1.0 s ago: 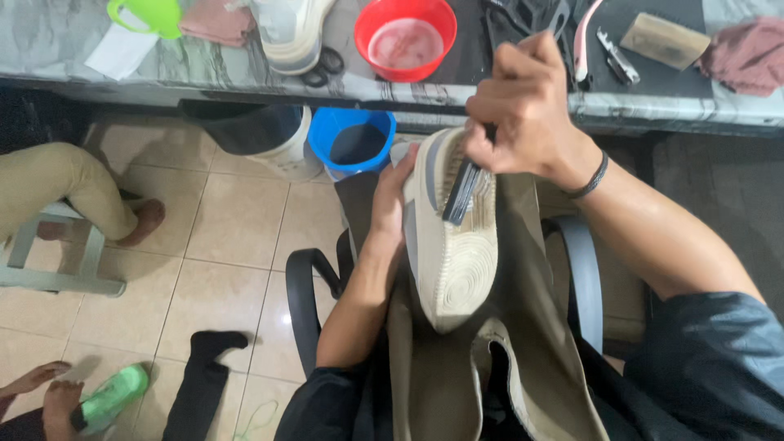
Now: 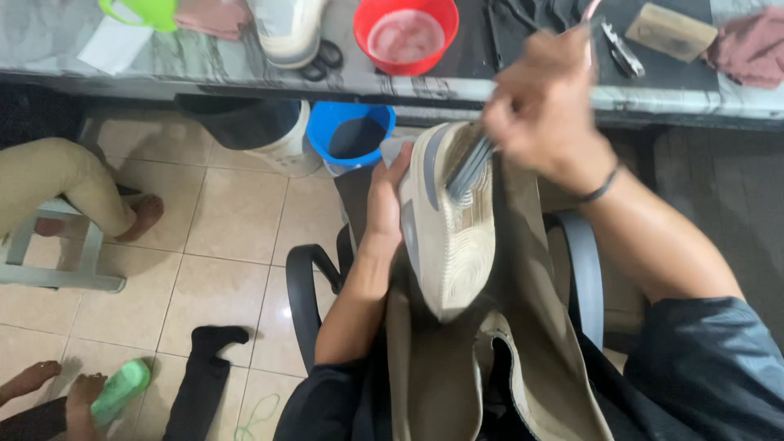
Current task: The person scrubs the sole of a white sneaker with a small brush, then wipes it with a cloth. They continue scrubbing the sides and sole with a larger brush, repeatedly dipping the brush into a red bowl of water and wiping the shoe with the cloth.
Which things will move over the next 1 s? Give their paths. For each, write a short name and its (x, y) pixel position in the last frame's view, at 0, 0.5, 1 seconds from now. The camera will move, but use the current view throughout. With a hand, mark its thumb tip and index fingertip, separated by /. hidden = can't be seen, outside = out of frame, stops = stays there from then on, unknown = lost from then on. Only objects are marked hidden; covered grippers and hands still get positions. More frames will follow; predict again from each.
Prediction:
white sneaker with grey trim: (447, 222) (436, 221) (425, 209)
small dark brush: (473, 164) (484, 106) outside
left hand: (408, 153)/(423, 150) (386, 157)/(406, 160) (375, 162)/(389, 155)
right hand: (505, 106)/(513, 122) (520, 61)/(533, 87) outside

